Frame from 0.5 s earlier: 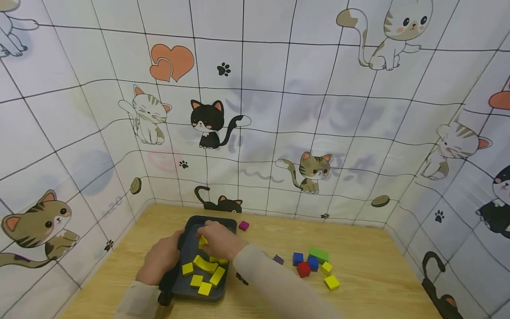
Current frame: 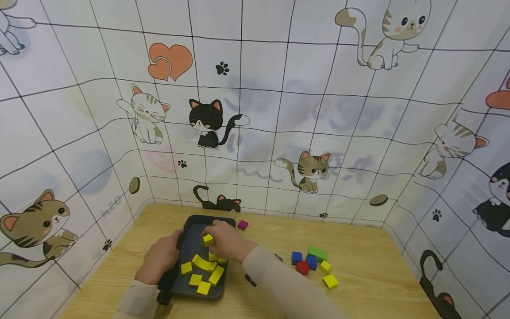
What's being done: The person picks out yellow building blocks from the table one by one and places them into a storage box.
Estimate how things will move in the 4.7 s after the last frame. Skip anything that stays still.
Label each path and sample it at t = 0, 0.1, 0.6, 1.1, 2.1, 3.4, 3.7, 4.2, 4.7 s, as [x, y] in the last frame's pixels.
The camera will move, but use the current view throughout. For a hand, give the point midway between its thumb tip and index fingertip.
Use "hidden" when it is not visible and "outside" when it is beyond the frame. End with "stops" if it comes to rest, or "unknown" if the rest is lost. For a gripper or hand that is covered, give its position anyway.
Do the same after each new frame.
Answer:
small yellow cube block: [325, 266] [325, 266] [325, 266] [325, 265] [325, 264] [304, 249] [283, 240] [255, 228] [232, 226]
right hand: [209, 243] [213, 243] [243, 247] [284, 254] [322, 266] [304, 253] [284, 243] [255, 231] [233, 228]

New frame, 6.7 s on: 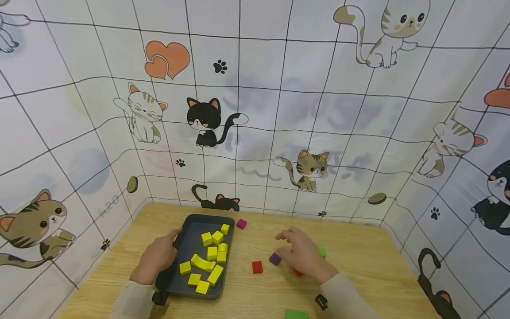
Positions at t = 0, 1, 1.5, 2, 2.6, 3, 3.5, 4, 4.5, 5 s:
flat yellow square block: [329, 279] [329, 279] [328, 277] [324, 274] [316, 270] [302, 264] [273, 255] [241, 246] [215, 240] [197, 242]
right hand: [280, 246] [318, 273] [321, 280] [320, 278] [312, 275] [298, 270] [270, 259] [239, 251] [215, 246] [197, 246]

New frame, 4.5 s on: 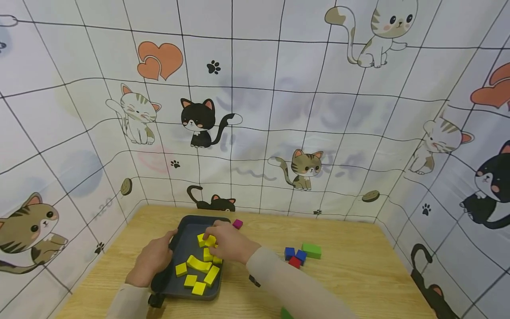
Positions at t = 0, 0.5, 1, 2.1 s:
flat yellow square block: [210, 240] [193, 243] [193, 250] [193, 250]
right hand: [210, 247] [193, 247] [199, 246] [255, 241]

